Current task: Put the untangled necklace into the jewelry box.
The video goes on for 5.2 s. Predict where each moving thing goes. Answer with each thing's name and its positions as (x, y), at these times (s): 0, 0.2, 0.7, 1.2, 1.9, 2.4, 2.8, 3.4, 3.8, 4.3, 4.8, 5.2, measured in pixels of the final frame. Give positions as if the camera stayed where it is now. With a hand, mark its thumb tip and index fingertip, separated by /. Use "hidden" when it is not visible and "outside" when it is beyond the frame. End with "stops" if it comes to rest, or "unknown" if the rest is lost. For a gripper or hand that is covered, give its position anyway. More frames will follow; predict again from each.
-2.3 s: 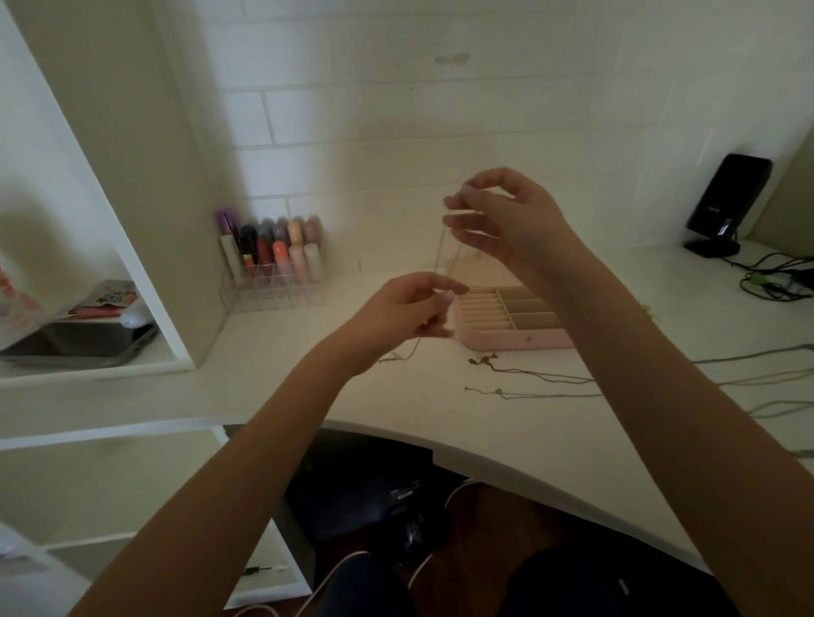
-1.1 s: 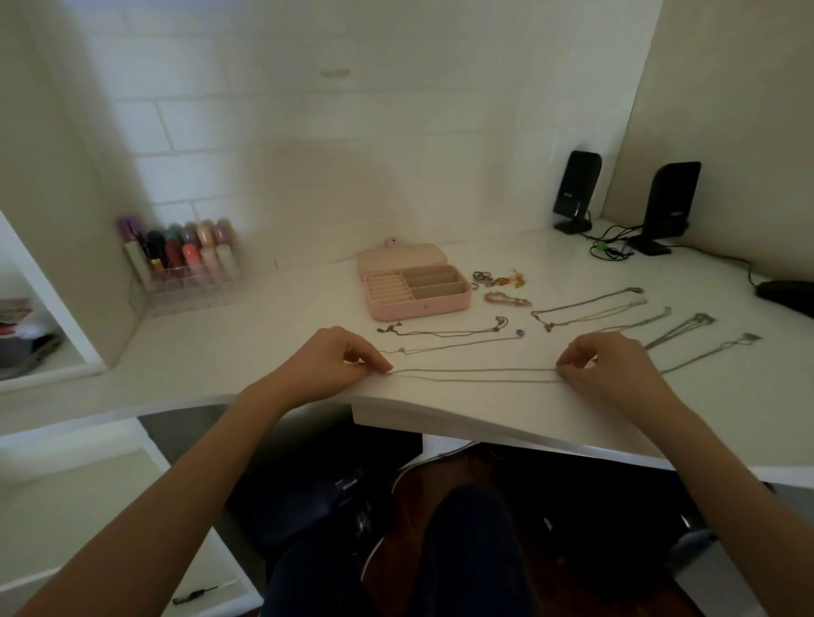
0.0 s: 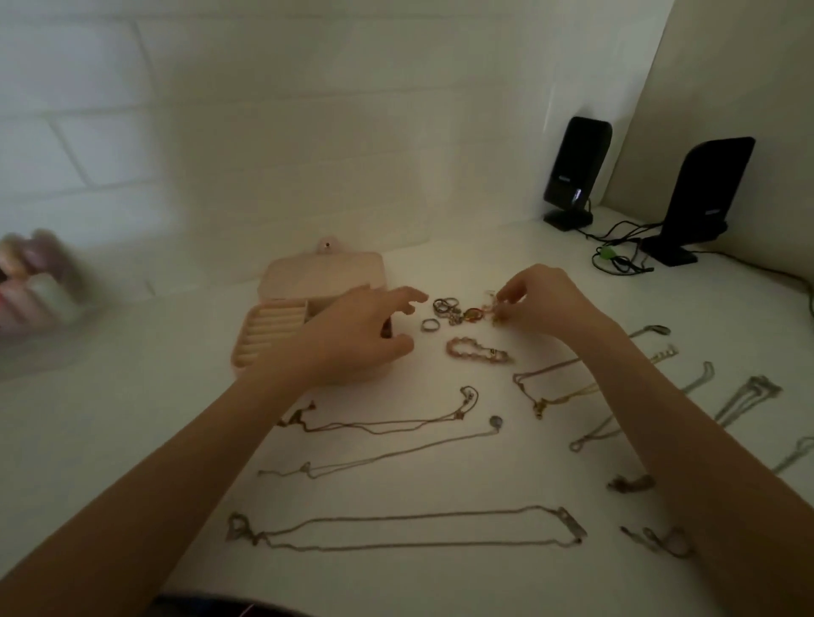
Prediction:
thin copper-toned necklace: (379, 424) (379, 424) (379, 424) (379, 424) (379, 424) (379, 424) (379, 424) (379, 424) (379, 424) (374, 424) (380, 373) (385, 287)
red cord bracelet with gold charms: (472, 314) (472, 314) (462, 325) (438, 300) (460, 295) (512, 334) stops
left hand: (412, 334)/(430, 292) (458, 317)/(473, 296) (458, 316)/(454, 316) (434, 266)/(434, 269) (449, 276)/(453, 260) (408, 305)/(445, 294) (434, 314)/(440, 286) (430, 307)/(444, 284) (421, 287)/(438, 276) (394, 317)/(425, 308) (405, 343)/(427, 349) (315, 326)/(324, 323)
right hand: (496, 305)/(497, 292) (498, 303)/(497, 302) (510, 286)/(510, 285) (498, 300)/(487, 294) (455, 296)/(452, 295) (491, 299)/(467, 296) (517, 299)/(476, 316) (494, 316)/(463, 324) (470, 362)/(468, 349) (463, 406)/(468, 401) (455, 245)/(458, 240) (474, 193)/(479, 182)

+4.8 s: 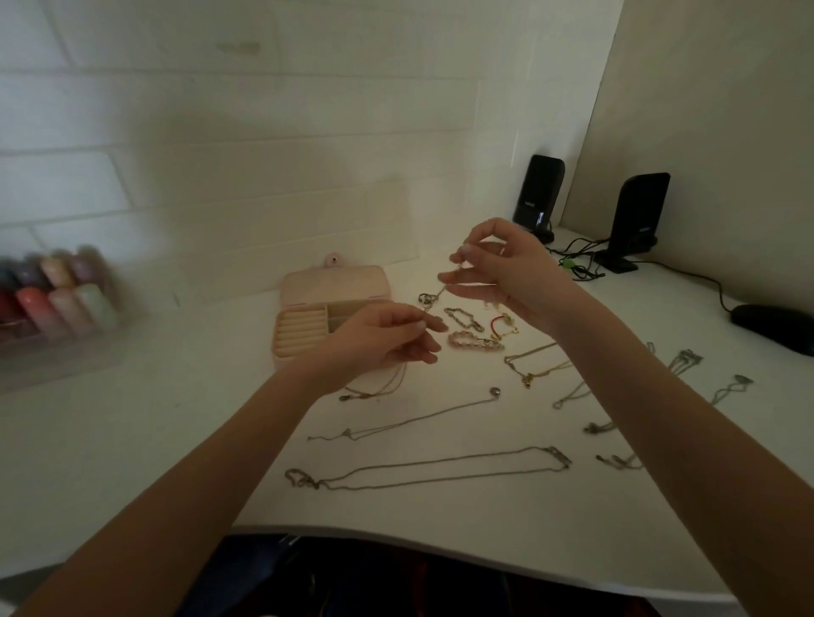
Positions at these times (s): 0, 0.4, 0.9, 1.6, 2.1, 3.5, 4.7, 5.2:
thin copper-toned necklace: (407, 350) (408, 283) (404, 301) (378, 302) (363, 345) hidden hidden hidden
thin silver necklace with round pendant: (407, 421) (407, 421) (407, 421) (407, 421) (407, 421) (417, 312) (386, 295) (384, 299)
left hand: (423, 328)/(442, 331) (347, 318)/(355, 315) (350, 294)/(357, 288) (366, 324)/(368, 319) (370, 340)/(372, 335) (354, 302)/(360, 309) (348, 329)/(353, 332) (384, 333)/(384, 322)
right hand: (462, 249)/(464, 245) (475, 211)/(479, 203) (440, 222)/(445, 212) (378, 262)/(380, 250) (429, 346)/(432, 335) (458, 253)/(461, 250) (398, 236)/(397, 232) (395, 264)/(396, 258)

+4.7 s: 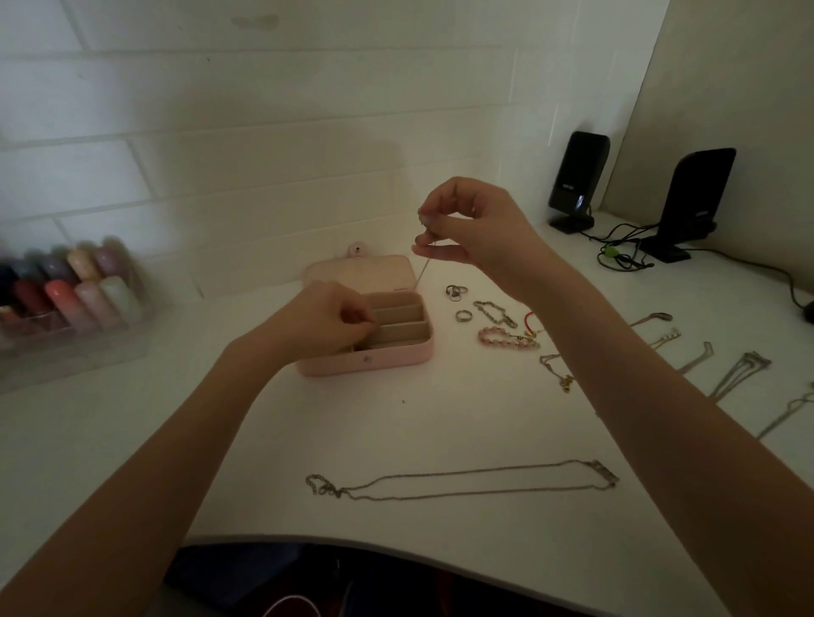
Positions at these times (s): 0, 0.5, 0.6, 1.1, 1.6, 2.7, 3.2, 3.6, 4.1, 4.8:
long silver necklace with bar pendant: (464, 482) (464, 482) (464, 482) (464, 482) (492, 483) (396, 283) (378, 309) (389, 334) hidden hidden
thin silver necklace with round pendant: (412, 290) (411, 294) (415, 309) hidden hidden hidden hidden hidden hidden hidden
dark metal chain necklace: (636, 323) (636, 323) (636, 323) (636, 323) (636, 323) (636, 323) (636, 323) (636, 323) (636, 323) (618, 333)
left hand: (372, 324)/(377, 328) (410, 330)/(410, 318) (401, 335)/(397, 328) (408, 348)/(420, 342) (570, 431)/(562, 382) (381, 305)/(388, 306) (379, 316)/(387, 280) (384, 316)/(383, 310) (397, 328)/(408, 323) (572, 361)/(583, 358)
right hand: (426, 226)/(426, 221) (422, 256)/(424, 250) (428, 280)/(430, 274) (513, 404)/(525, 389) (570, 412)/(579, 420) (409, 263)/(412, 285) (378, 243)/(356, 255) (412, 300)/(411, 295) (516, 279)/(504, 278) (665, 312)/(660, 313)

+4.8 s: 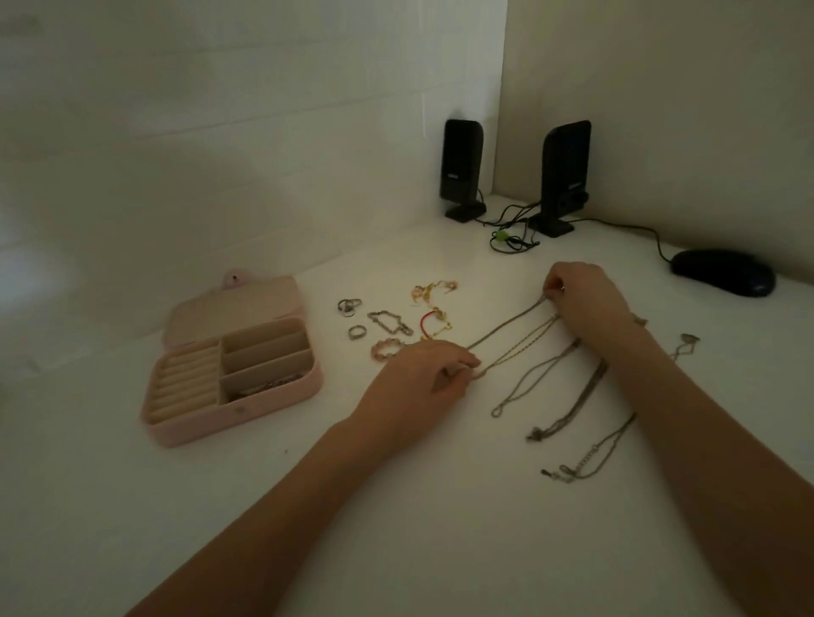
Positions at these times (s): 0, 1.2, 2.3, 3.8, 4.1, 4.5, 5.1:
dark metal chain necklace: (506, 322) (322, 313) (257, 352) hidden hidden hidden hidden
gold chain necklace with pearls: (521, 346) (521, 346) (521, 346) (514, 339) (468, 334) (441, 359) (427, 329)
left hand: (463, 363)/(475, 357) (242, 287)/(264, 302) (247, 350)/(251, 337) (474, 391)/(484, 383) (458, 335)/(453, 293) (415, 314)/(440, 334) (420, 322)/(445, 351)
right hand: (553, 289)/(550, 290) (398, 321)/(389, 317) (274, 346)/(274, 336) (552, 290)/(554, 291) (479, 274)/(477, 268) (438, 306)/(415, 300) (446, 271)/(434, 271)

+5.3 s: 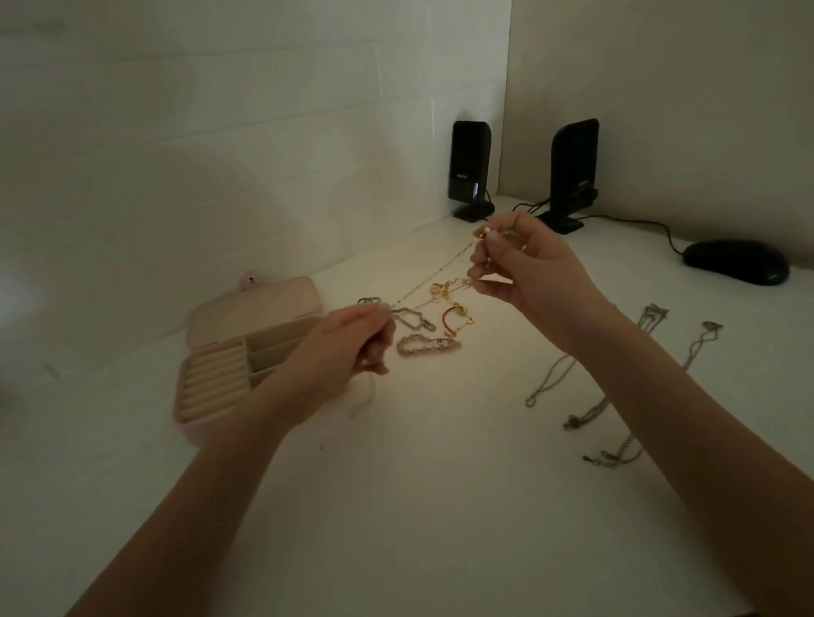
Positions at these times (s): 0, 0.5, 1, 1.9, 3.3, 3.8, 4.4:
gold chain necklace with pearls: (422, 293) (243, 292) (228, 299) (243, 329) hidden hidden hidden
short silver chain: (557, 370) (557, 370) (557, 370) (557, 370) (595, 347) (576, 355) (553, 362)
left hand: (388, 306)/(395, 338) (256, 302)/(269, 326) (234, 285)/(248, 307) (271, 346)/(271, 339) (548, 397)/(554, 390) (520, 389)/(534, 394) (493, 376)/(524, 357)
right hand: (487, 239)/(473, 239) (278, 207)/(264, 202) (268, 214)/(254, 208) (289, 303)/(290, 296) (616, 302)/(607, 305) (576, 322)/(582, 321) (562, 320)/(570, 325)

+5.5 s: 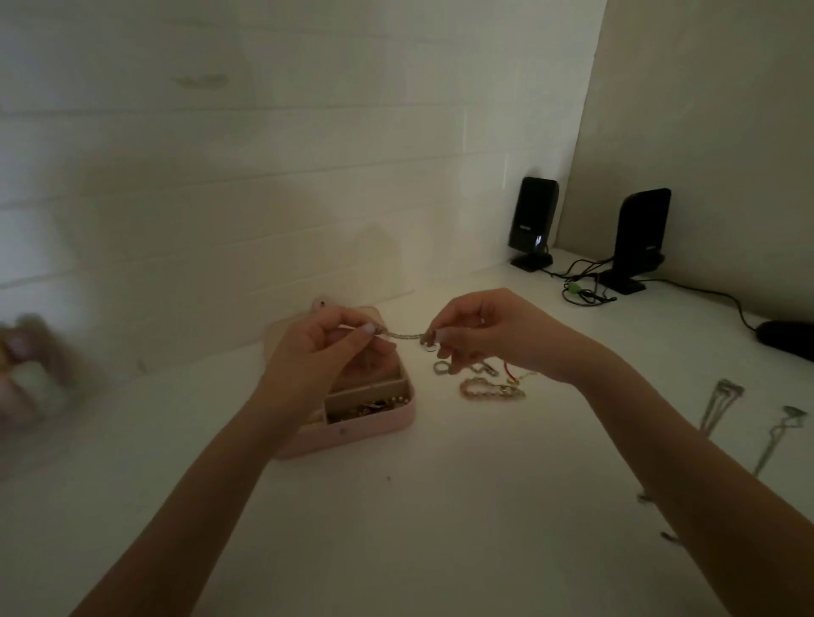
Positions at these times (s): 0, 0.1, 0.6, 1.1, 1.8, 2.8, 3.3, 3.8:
short silver chain: (404, 336) (381, 337) (350, 384) (373, 393) hidden hidden hidden hidden
multi-strand silver necklace: (712, 415) (712, 415) (712, 415) (712, 415) (701, 436) (654, 365) (470, 318) (371, 342)
left hand: (371, 329)/(381, 331) (356, 338)/(364, 344) (350, 403)/(361, 408) (351, 400)/(376, 395) (675, 475)/(688, 431) (611, 380)/(615, 366) (395, 348)/(408, 349) (346, 405)/(361, 385)
right hand: (437, 337)/(426, 340) (415, 324)/(406, 327) (373, 373)/(370, 372) (406, 369)/(391, 373) (714, 393)/(717, 383) (612, 308)/(604, 298) (477, 245)/(467, 246) (358, 288)/(349, 291)

